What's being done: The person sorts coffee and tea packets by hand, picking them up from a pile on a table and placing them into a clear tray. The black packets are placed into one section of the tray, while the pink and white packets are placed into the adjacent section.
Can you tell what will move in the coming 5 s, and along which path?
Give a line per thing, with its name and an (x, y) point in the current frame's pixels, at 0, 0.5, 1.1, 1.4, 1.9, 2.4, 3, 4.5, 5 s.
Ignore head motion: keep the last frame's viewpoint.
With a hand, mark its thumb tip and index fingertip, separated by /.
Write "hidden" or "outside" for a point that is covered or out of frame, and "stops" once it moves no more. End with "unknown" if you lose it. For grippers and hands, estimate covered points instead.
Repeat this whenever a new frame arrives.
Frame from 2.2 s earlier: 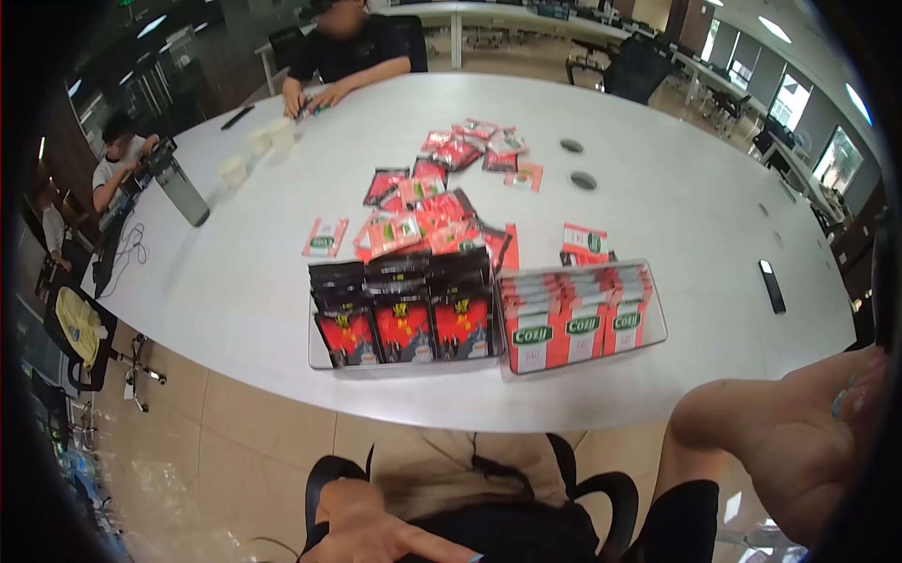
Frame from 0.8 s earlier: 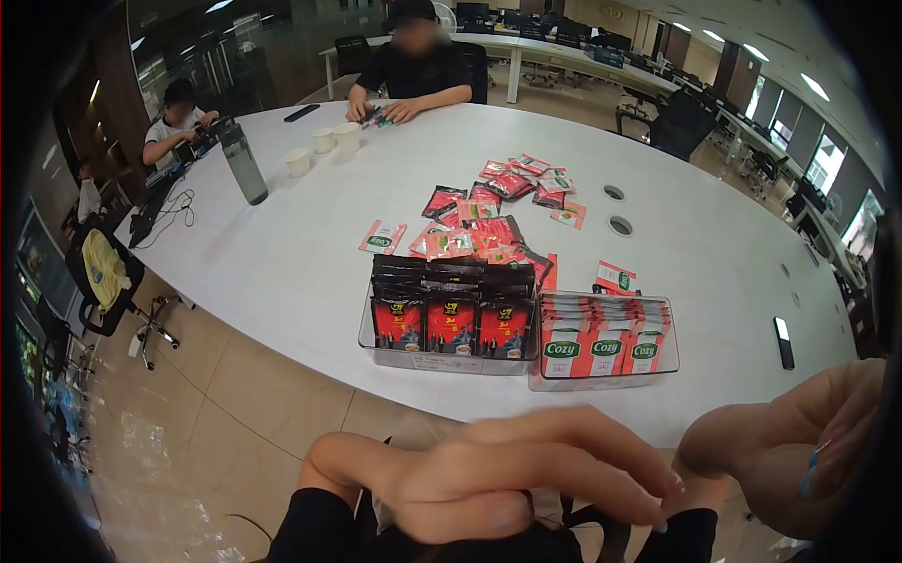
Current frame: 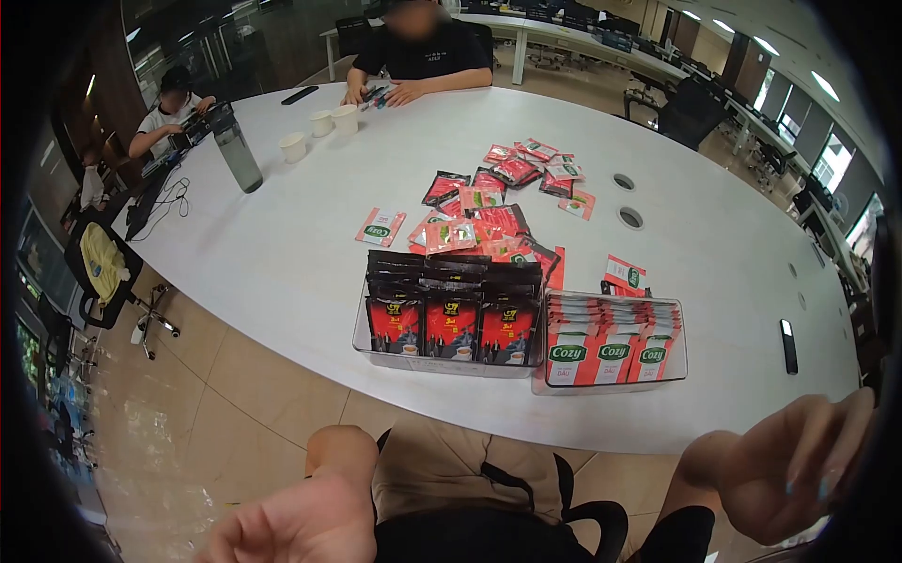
bunch of pink Cozy tea packets: (451, 235) (451, 235) (451, 235) (451, 235) (451, 235) (451, 235) (451, 235) (492, 185) (512, 351)
pink and white Cozy tea packet: (521, 258) (521, 258) (521, 258) (521, 258) (521, 258) (528, 265) hidden (585, 246) (585, 246)
right hand: (810, 485)/(810, 505) (735, 549)/outside (582, 406)/(552, 308) (570, 388)/(566, 275) (559, 263)/(549, 229) (544, 277)/(532, 250) (517, 271)/(504, 236) (506, 189)/(522, 181) (550, 387)/(554, 383)

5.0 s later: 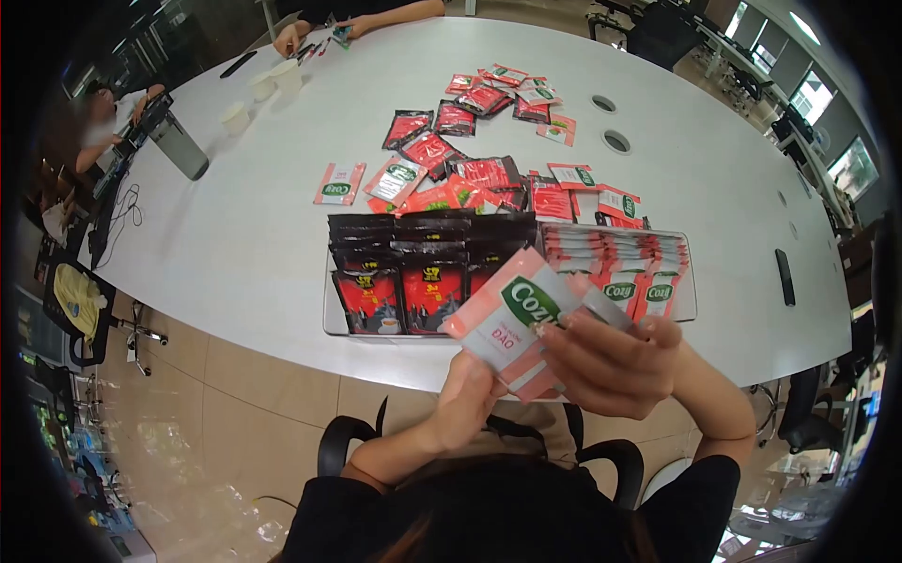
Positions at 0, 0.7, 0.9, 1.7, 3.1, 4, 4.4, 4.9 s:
bunch of pink Cozy tea packets: (514, 321) (551, 372) (512, 356) (522, 344) (464, 468) (544, 365) stops
left hand: (483, 361)/(524, 313) (541, 390)/(548, 346) (510, 375)/(519, 334) (518, 356)/(520, 323) (476, 442)/(500, 465) (542, 365)/(555, 342) (538, 367)/(554, 343) (538, 369)/(562, 335)
right hand: (564, 359)/(569, 354) (619, 347)/(611, 307) (654, 288)/(659, 250) (571, 346)/(567, 305) (604, 328)/(614, 300) (575, 372)/(564, 304) (615, 328)/(617, 274) (606, 341)/(604, 290)

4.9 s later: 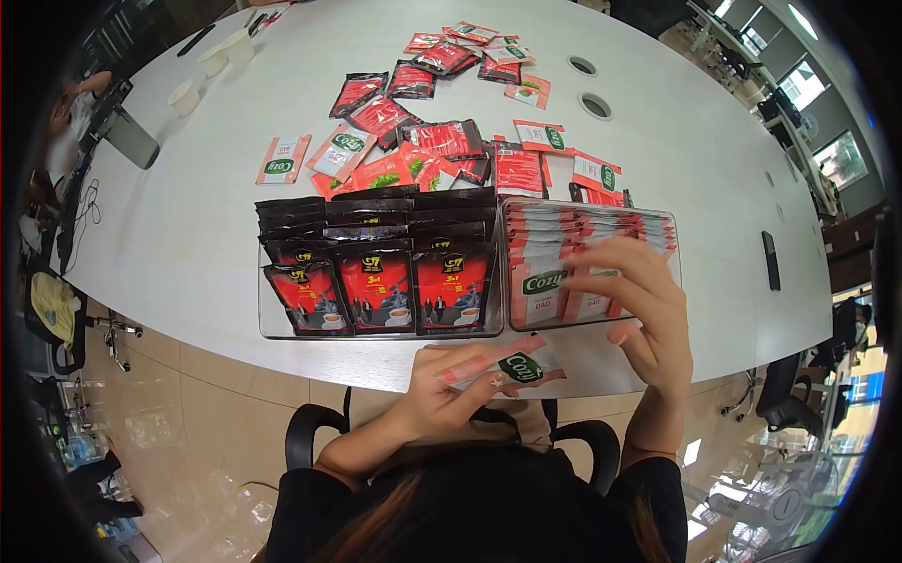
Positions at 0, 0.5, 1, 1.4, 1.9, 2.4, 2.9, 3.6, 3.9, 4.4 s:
bunch of pink Cozy tea packets: (505, 367) (507, 363) (652, 283) (643, 281) stops
pink and white Cozy tea packet: (598, 173) (598, 173) (598, 173) (598, 173) (598, 173) (598, 173) (598, 173) (594, 125) (550, 120) (497, 76)
pink and white Cozy tea packet: (541, 137) (541, 137) (541, 137) (541, 137) (541, 137) (541, 137) (541, 137) (541, 137) (539, 135) (469, 102)
left hand: (497, 375)/(526, 336) (504, 374)/(520, 342) (423, 560)/(489, 542) outside outside (462, 477)/(471, 465) (515, 374)/(532, 369) (509, 386)/(526, 369) (501, 393)/(526, 370) (503, 397)/(528, 376)
right hand: (577, 350)/(577, 284) (559, 363)/(553, 320) (694, 279)/(689, 266) (638, 319)/(638, 292) (607, 340)/(601, 299) (626, 324)/(609, 289) (605, 183)/(614, 156) (598, 139)/(593, 118) (555, 151)/(548, 121) (492, 106)/(487, 69)

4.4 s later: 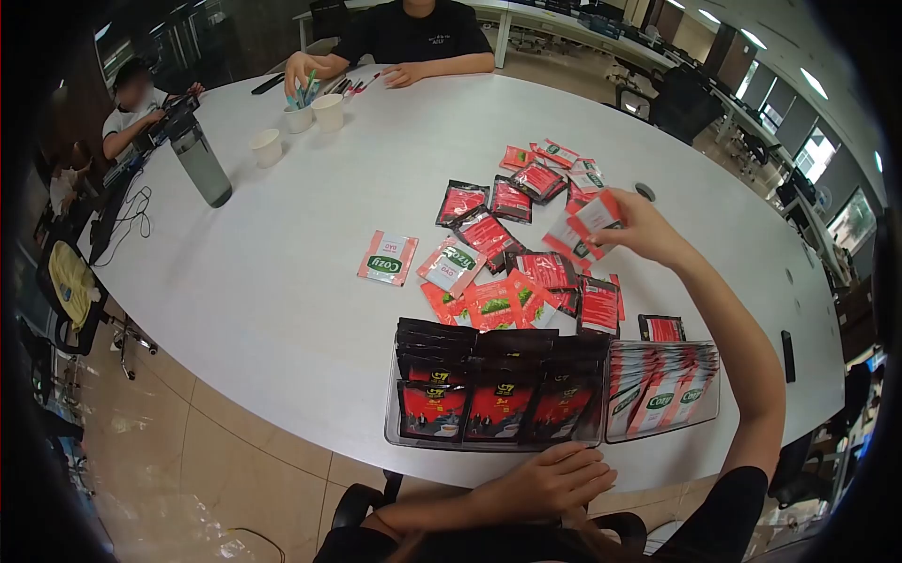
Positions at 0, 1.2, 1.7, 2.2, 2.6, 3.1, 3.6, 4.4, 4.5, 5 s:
pink and white Cozy tea packet: (598, 218) (641, 443) (650, 462) (683, 413) (699, 393) (630, 407) stops
pink and white Cozy tea packet: (572, 239) (592, 446) (566, 441) (611, 450) (567, 447) (560, 447) (557, 451) (584, 459) (595, 459) (665, 399)
left hand: (588, 492)/(611, 475) (530, 487)/(570, 411) (562, 452)/(575, 407) (609, 471)/(617, 432) (537, 462)/(534, 461) (531, 465)/(525, 453) (525, 462)/(519, 437) (561, 467)/(551, 439) (573, 471)/(568, 444) (577, 468)/(579, 444)
right hand: (594, 247)/(589, 209) (631, 475)/(628, 463) (661, 472)/(658, 464) (669, 441)/(677, 409) (706, 405)/(717, 366) (653, 428)/(640, 413) (632, 453)/(638, 434) (633, 452)/(632, 423) (619, 463)/(621, 438) (684, 424)/(665, 406)

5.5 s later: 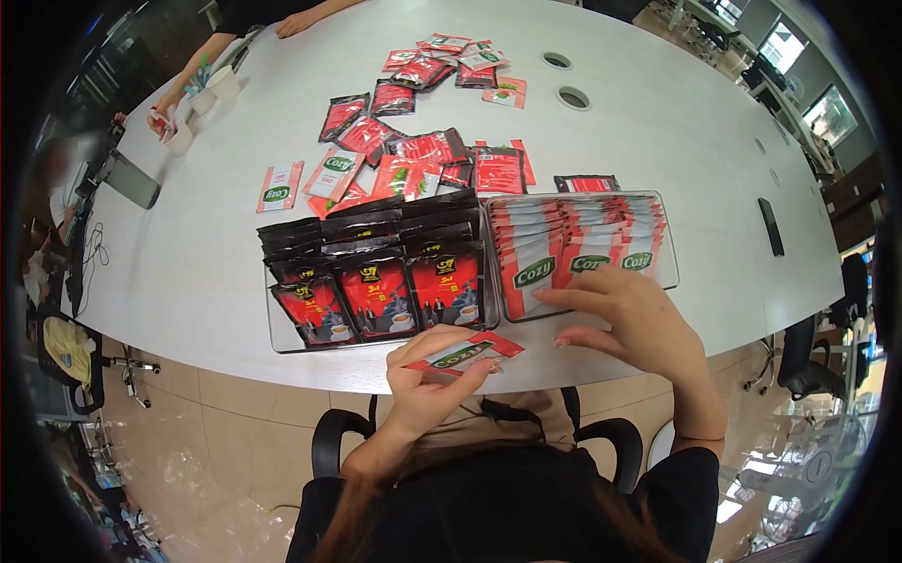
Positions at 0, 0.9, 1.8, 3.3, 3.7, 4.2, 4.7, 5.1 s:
pink and white Cozy tea packet: (279, 187) (279, 187) (279, 187) (279, 187) (278, 190) (326, 159) (332, 169) (326, 159)
left hand: (488, 363)/(475, 335) (511, 374)/(511, 339) (512, 374)/(524, 351) (405, 418)/(412, 397) (276, 179)/(249, 183) (342, 179)/(314, 143) (346, 181)/(329, 151) (316, 187)/(334, 144)
right hand: (565, 343)/(550, 293) (565, 329)/(559, 314) (612, 328)/(607, 291) (534, 323)/(539, 297) stops

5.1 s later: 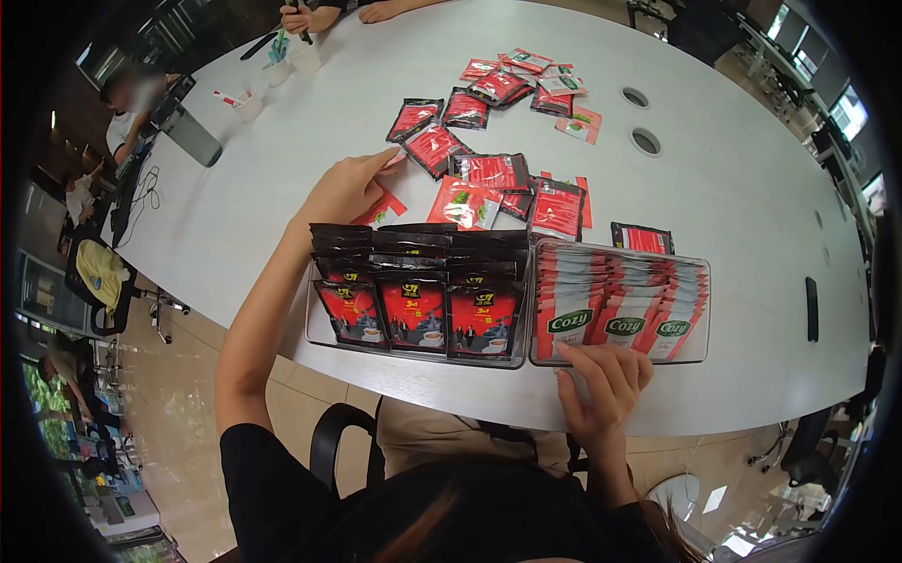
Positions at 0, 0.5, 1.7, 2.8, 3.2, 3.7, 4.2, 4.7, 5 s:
pink and white Cozy tea packet: (390, 160) (407, 136) (254, 354) (425, 384) (431, 371) (449, 373) (478, 373) (517, 413) (479, 386)
pink and white Cozy tea packet: (390, 163) (407, 136) (253, 354) (432, 393) (451, 383) (454, 379) (488, 376) (560, 417) (677, 321)
pink Cozy tea packet with green leaf print: (579, 124) (579, 124) (579, 124) (655, 220) (565, 356) (560, 347) stops
left hand: (376, 187)/(400, 148) (388, 153)/(405, 121) (250, 373)/(237, 321) (443, 383)/(452, 359) (443, 374)/(450, 352) (457, 378)/(470, 359) (473, 390)/(473, 368) (506, 426)/(521, 407) (495, 399)/(513, 369)
right hand: (559, 371)/(565, 346) (546, 384)/(563, 361) (616, 147)/(616, 125) (668, 230)/(661, 205) (578, 356)/(578, 324) (564, 400)/(573, 370) (542, 412)/(547, 375) (571, 423)/(583, 410) (703, 336)/(711, 311)

